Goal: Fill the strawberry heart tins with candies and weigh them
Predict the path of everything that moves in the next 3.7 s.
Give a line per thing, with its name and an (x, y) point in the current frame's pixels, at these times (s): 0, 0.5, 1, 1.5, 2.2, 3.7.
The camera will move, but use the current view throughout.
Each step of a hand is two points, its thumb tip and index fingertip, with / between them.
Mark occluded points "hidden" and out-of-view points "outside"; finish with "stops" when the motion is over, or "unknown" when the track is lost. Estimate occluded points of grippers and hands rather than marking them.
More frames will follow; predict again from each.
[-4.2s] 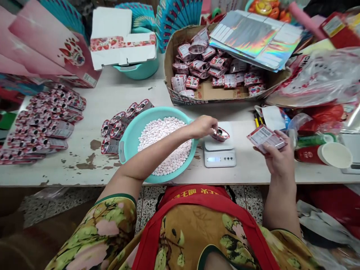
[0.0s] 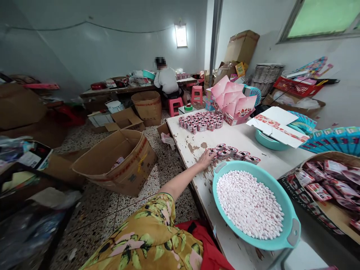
strawberry heart tin: hidden (285, 231) (278, 216) (277, 212) (256, 202) (259, 201)
left hand: (212, 162)/(215, 155) (249, 203)/(241, 184) (257, 212)/(250, 202) (257, 176)/(250, 176) (266, 175)/(255, 176) (273, 177)/(266, 182)

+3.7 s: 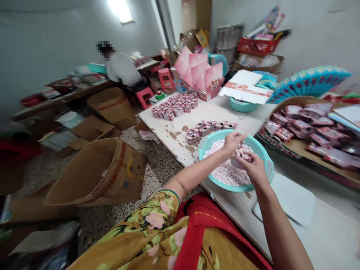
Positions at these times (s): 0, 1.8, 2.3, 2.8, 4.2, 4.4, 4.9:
strawberry heart tin: (242, 158) (294, 194) stops
strawberry heart tin: hidden (321, 150) (290, 148) (293, 146) (244, 153) (245, 153) (253, 162)
left hand: (247, 133)/(242, 140) (243, 172)/(236, 163) (242, 169)/(236, 166) (231, 140)/(230, 148) (252, 131)/(242, 138) (255, 132)/(246, 139) (236, 171)/(237, 169)
right hand: (234, 157)/(239, 155) (326, 146)/(338, 141) (299, 143)/(303, 150) (283, 149)/(294, 133) (233, 154)/(242, 147) (233, 155)/(243, 148) (244, 163)/(253, 156)

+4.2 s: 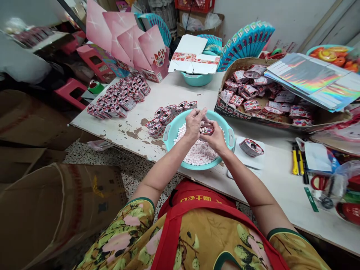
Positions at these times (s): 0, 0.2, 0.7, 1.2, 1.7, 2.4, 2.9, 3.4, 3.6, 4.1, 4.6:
strawberry heart tin: (251, 148) (251, 148) (251, 148) (251, 148) (251, 148) (254, 151) (198, 123) (213, 129) (222, 132) (271, 180) (278, 187)
strawberry heart tin: (206, 128) (208, 128) (215, 134) (213, 133) (213, 135) (290, 149) (257, 151) (260, 149) (260, 149) (264, 151) (264, 153)
left hand: (207, 104)/(201, 114) (209, 104)/(204, 114) (206, 147)/(206, 145) (206, 135)/(211, 135) (212, 133)/(210, 132) (251, 153)/(259, 149) (194, 112)/(199, 116) (207, 116)/(209, 120) (210, 127)/(210, 126) (254, 149)/(252, 149) (266, 144)/(265, 143)
right hand: (197, 134)/(204, 123) (197, 134)/(205, 123) (209, 138)/(215, 128) (204, 139)/(208, 127) (205, 140)/(210, 127) (285, 148)/(303, 147) (255, 144)/(265, 140) (212, 132)/(215, 124) (221, 137)/(223, 129) (265, 182)/(272, 176) (273, 188)/(278, 182)

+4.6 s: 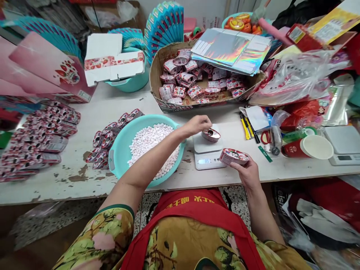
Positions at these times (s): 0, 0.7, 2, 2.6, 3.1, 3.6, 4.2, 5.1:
strawberry heart tin: (235, 157) (240, 157) (208, 133) (206, 125) (64, 161) (78, 164) stops
strawberry heart tin: hidden hidden hidden hidden hidden (178, 108) (170, 132) (152, 141)
left hand: (211, 125)/(209, 125) (200, 130)/(203, 127) unknown
right hand: (230, 162)/(234, 153) (235, 163)/(242, 155) (232, 141)/(235, 137) (216, 94)/(217, 89) unknown

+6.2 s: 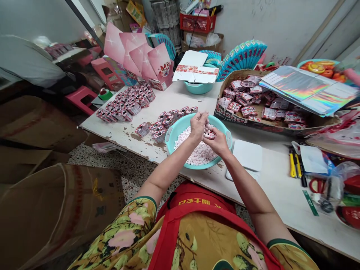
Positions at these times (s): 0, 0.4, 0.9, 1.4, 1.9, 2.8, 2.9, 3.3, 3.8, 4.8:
strawberry heart tin: (209, 133) (212, 137) (213, 139) (215, 138) (245, 145) (250, 151) stops
strawberry heart tin: (249, 111) (249, 111) (249, 111) (249, 111) (249, 111) (250, 103) (251, 102) (221, 128) (203, 136) (206, 138)
left hand: (211, 108)/(207, 118) (217, 113)/(213, 121) (217, 120)/(213, 125) (202, 128)/(202, 130) (205, 137)/(204, 134) (200, 128)/(198, 131) (195, 123)/(196, 128) (193, 112)/(194, 121) (199, 112)/(197, 122) (210, 115)/(203, 123)
right hand: (203, 138)/(205, 133) (204, 142)/(206, 138) (205, 143)/(208, 139) (209, 140)/(212, 131) (237, 145)/(243, 139) unknown

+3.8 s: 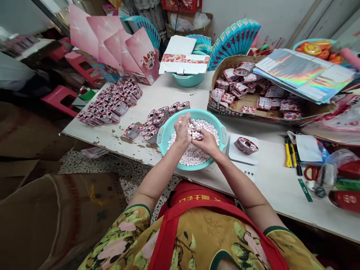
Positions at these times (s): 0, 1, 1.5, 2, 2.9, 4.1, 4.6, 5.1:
strawberry heart tin: (246, 146) (246, 146) (246, 146) (246, 146) hidden (142, 119) stops
strawberry heart tin: (197, 135) (200, 136) (199, 138) (197, 138) (304, 169) (248, 146) stops
strawberry heart tin: (249, 110) (249, 110) (249, 110) (249, 110) (249, 110) (247, 109) (237, 120) (203, 137)
left hand: (189, 110)/(189, 120) (202, 113)/(196, 121) (201, 112)/(194, 121) (200, 115)/(194, 121) unknown
right hand: (192, 141)/(192, 133) (193, 141)/(195, 135) (193, 141)/(194, 135) (190, 142)/(193, 138) (294, 166)/(309, 161) (266, 98)/(256, 104) (232, 127)/(238, 112) (198, 142)/(198, 133)

